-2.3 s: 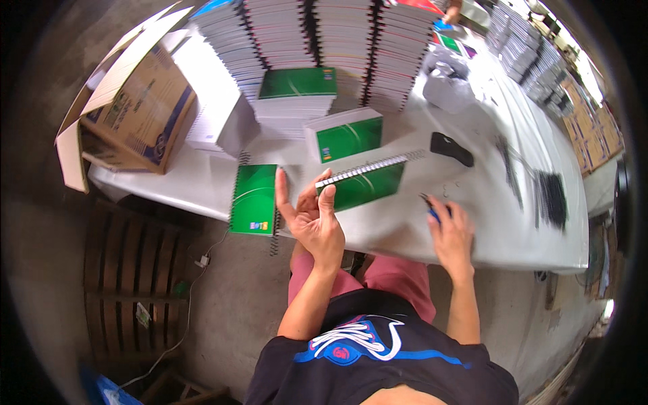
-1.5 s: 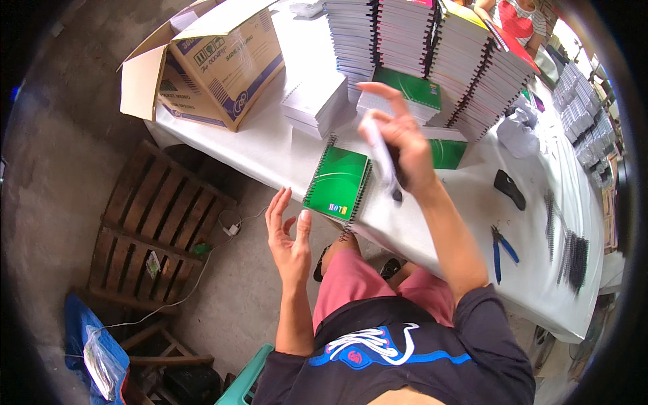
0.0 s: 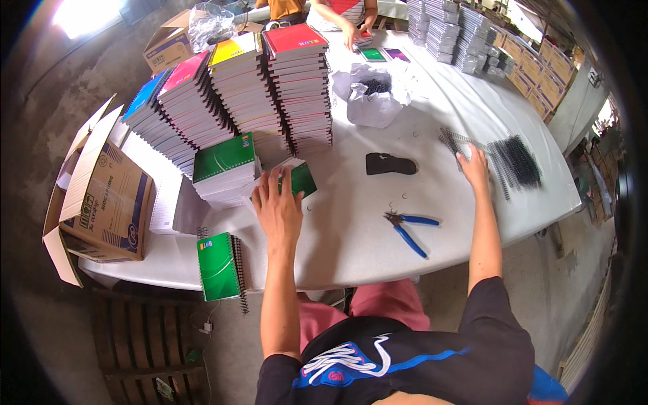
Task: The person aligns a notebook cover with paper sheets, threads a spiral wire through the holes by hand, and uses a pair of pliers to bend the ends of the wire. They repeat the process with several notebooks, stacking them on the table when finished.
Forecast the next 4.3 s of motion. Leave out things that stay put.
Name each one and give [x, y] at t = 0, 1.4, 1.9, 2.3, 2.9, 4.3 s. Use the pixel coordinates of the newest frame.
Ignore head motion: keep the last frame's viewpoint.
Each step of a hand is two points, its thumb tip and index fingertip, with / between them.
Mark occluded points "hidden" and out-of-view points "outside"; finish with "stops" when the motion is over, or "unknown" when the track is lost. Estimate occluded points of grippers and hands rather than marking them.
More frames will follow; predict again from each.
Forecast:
green notebook: [300, 180] [297, 196] [317, 214] [334, 242] [334, 251] [309, 241]
stack of punched sheets and green covers: [292, 172] [275, 183] [277, 191] stops
green notebook cover: hidden hidden hidden [348, 234] [329, 171] [289, 196]
black spiral wire: [454, 147] [421, 169] [393, 191] [370, 196] [392, 140] [364, 218]
left hand: [296, 192]/[287, 167] [297, 218]/[296, 190] [307, 217]/[296, 205] [316, 231]/[323, 220] [323, 244]/[311, 227] [341, 236]/[312, 231]
right hand: [464, 156]/[470, 144] [415, 181]/[403, 162] [372, 211]/[363, 189] [352, 234]/[334, 220] [354, 154]/[359, 113] [360, 225]/[350, 216]

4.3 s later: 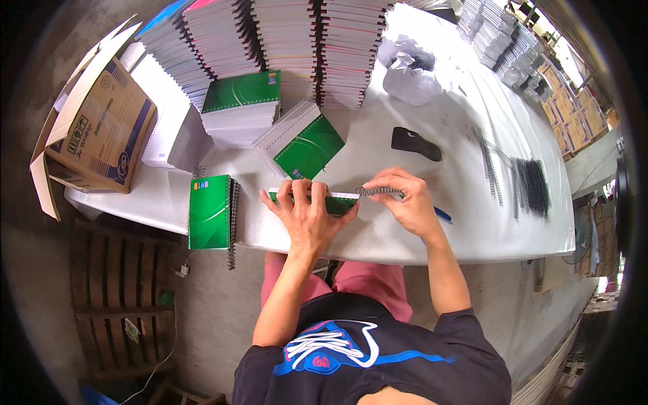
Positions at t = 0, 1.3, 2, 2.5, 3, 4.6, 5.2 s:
blue-handled pliers: [441, 215] [441, 215] [441, 215] [441, 215] [441, 215] [354, 220] [415, 206]
black rubber pad: [415, 144] [412, 187] [368, 207] [381, 195] [345, 209] [394, 148] [394, 148]
green notebook: [316, 201] [339, 216] [336, 212] [342, 213] [344, 213] [331, 199] [327, 195]
black spiral wire: [383, 191] [391, 229] [387, 222] [379, 223] [379, 220] [348, 182] [328, 175]
left hand: [351, 204]/[323, 192] [362, 228]/[331, 211] [363, 222]/[332, 207] [360, 222]/[322, 194] [358, 223]/[311, 183] [336, 205]/[330, 182] [292, 197]/[274, 182]
right hand: [376, 197]/[368, 185] [407, 195]/[394, 178] [381, 204]/[361, 197] [375, 200]/[365, 188] [352, 203]/[336, 197] [352, 241]/[348, 212] [412, 216]/[418, 198]

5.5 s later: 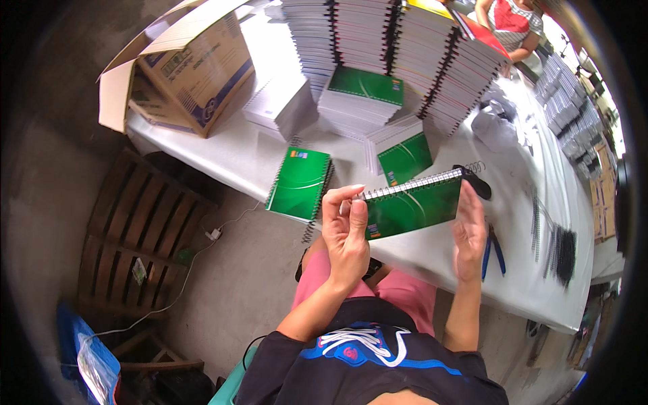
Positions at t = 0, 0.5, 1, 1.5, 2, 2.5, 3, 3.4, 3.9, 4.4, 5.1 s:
green notebook: [411, 206] [301, 184] [301, 187] [298, 181] stops
stack of punched sheets and green covers: [399, 152] [399, 152] [399, 152] [399, 152] [390, 142] [384, 142] [387, 139] stops
green notebook cover: [405, 159] [405, 159] [405, 159] [405, 159] [394, 149] [392, 166] hidden hidden hidden hidden hidden
black spiral wire: [417, 183] [283, 171] [286, 172] hidden hidden hidden hidden hidden hidden hidden hidden
left hand: [359, 202]/[356, 190] [272, 202]/[266, 196] [258, 196]/[273, 181] [291, 199]/[271, 177] [372, 156]/[345, 114] [371, 163]/[372, 152] [373, 184]/[374, 167] [374, 188]/[376, 159] [378, 181]/[382, 144] [380, 182]/[383, 145] [372, 187]/[380, 145]
right hand: [455, 218]/[462, 190] [305, 160]/[307, 145] [321, 159]/[317, 154] [411, 140]/[436, 115] [403, 145]/[414, 123] [411, 160]/[414, 148] [414, 167]/[411, 156] [413, 168]/[403, 142] [414, 170]/[404, 145] [412, 170]/[403, 153] [409, 172]/[405, 167]

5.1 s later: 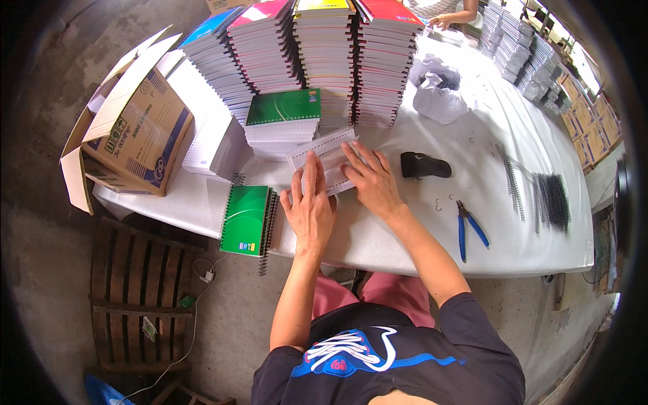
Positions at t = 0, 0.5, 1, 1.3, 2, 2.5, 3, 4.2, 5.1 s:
black rubber pad: [424, 165] [424, 165] [424, 165] [424, 165] [424, 165] [424, 165] [424, 165] [444, 188] [385, 222]
green notebook: [334, 174] [332, 176] [370, 201] [369, 204] [362, 214] [356, 219] [359, 217] [373, 223] [364, 217]
black spiral wire: hidden hidden hidden hidden [511, 160] [426, 218] [422, 221] [418, 227] [414, 232]
left hand: [323, 202]/[315, 160] [326, 187]/[317, 166] [356, 214]/[330, 176] [375, 215]/[370, 188] [392, 221]/[367, 208] [391, 223]/[367, 212] [394, 224]/[371, 206] [391, 228]/[365, 218] [389, 225]/[356, 199]
right hand: [357, 176]/[351, 172] [361, 168]/[352, 156] [384, 207]/[392, 176] [385, 220]/[387, 194] [515, 168]/[513, 149] [423, 219]/[416, 205] [414, 219]/[401, 214] [432, 208]/[418, 194] [401, 209]/[384, 200]

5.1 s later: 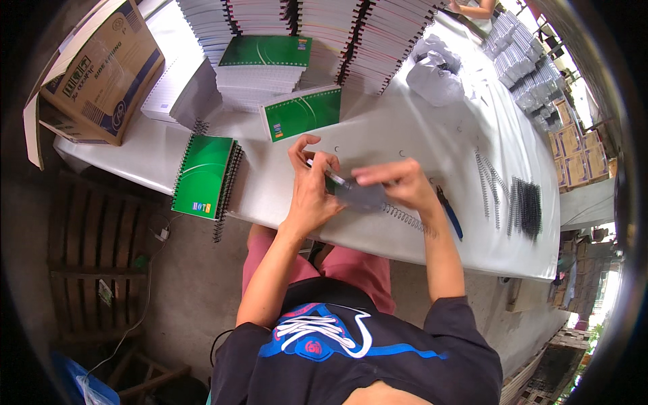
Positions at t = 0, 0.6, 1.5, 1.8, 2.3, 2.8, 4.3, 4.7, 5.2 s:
blue-handled pliers: [450, 213] [450, 213] [442, 213] [442, 209] [367, 206] [396, 200] [443, 205] stops
black rubber pad: [362, 195] [366, 181] [418, 148] stops
green notebook: [339, 185] [353, 185] [355, 178] [354, 166] [341, 170] [335, 159] [219, 171] [207, 174] [207, 174]
green notebook: hidden hidden hidden hidden hidden hidden hidden [309, 116] [327, 139]
black spiral wire: [393, 211] [387, 198] [369, 168] [368, 159] [362, 153] [340, 144] [237, 182] [229, 189] [229, 189]
left hand: [365, 199]/[334, 165] [367, 196]/[322, 152] [338, 166]/[332, 157] [345, 176]/[339, 152] [333, 179]/[333, 155] [316, 165]/[274, 139] [206, 207]/[193, 189] [213, 217]/[166, 190] [323, 141]/[323, 128]
right hand: [381, 183]/[364, 170] [373, 170]/[357, 158] [439, 214]/[458, 197] [429, 221]/[441, 195] [357, 222]/[357, 192] [395, 210]/[398, 186] [360, 103]/[382, 63] [329, 109]/[340, 98] [339, 153]/[342, 133]

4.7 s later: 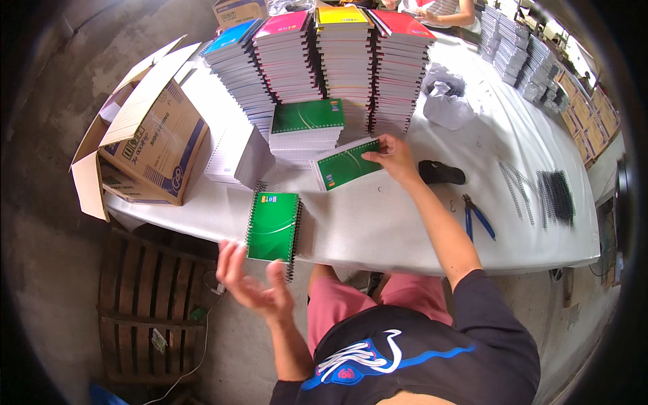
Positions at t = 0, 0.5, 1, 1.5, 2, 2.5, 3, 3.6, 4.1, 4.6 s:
green notebook: [349, 165] [369, 182] [355, 172] [351, 173] [349, 174] [348, 176] [354, 172] [357, 159] [353, 196] [362, 201]
stack of punched sheets and green covers: [345, 163] [343, 159] [344, 151] [343, 153] [345, 151] [344, 153] [363, 156] stops
black spiral wire: hidden hidden hidden hidden hidden hidden hidden [526, 177] [527, 181] [456, 145]
left hand: [290, 257]/[247, 239] [366, 185]/[364, 174] [350, 182]/[348, 178] [353, 185]/[349, 182] [350, 190]/[349, 185] [351, 195]/[355, 189] [352, 187]/[356, 182] [346, 172]/[341, 160] [341, 199]/[345, 176] [386, 201]/[354, 186]
right hand: [364, 156]/[372, 144] [381, 192]/[380, 175] [373, 165]/[359, 148] [376, 170]/[363, 156] [370, 167]/[367, 135] [372, 169]/[377, 146] [371, 169]/[372, 167] [426, 144]/[438, 127] [500, 175]/[501, 160] [462, 175]/[450, 140]

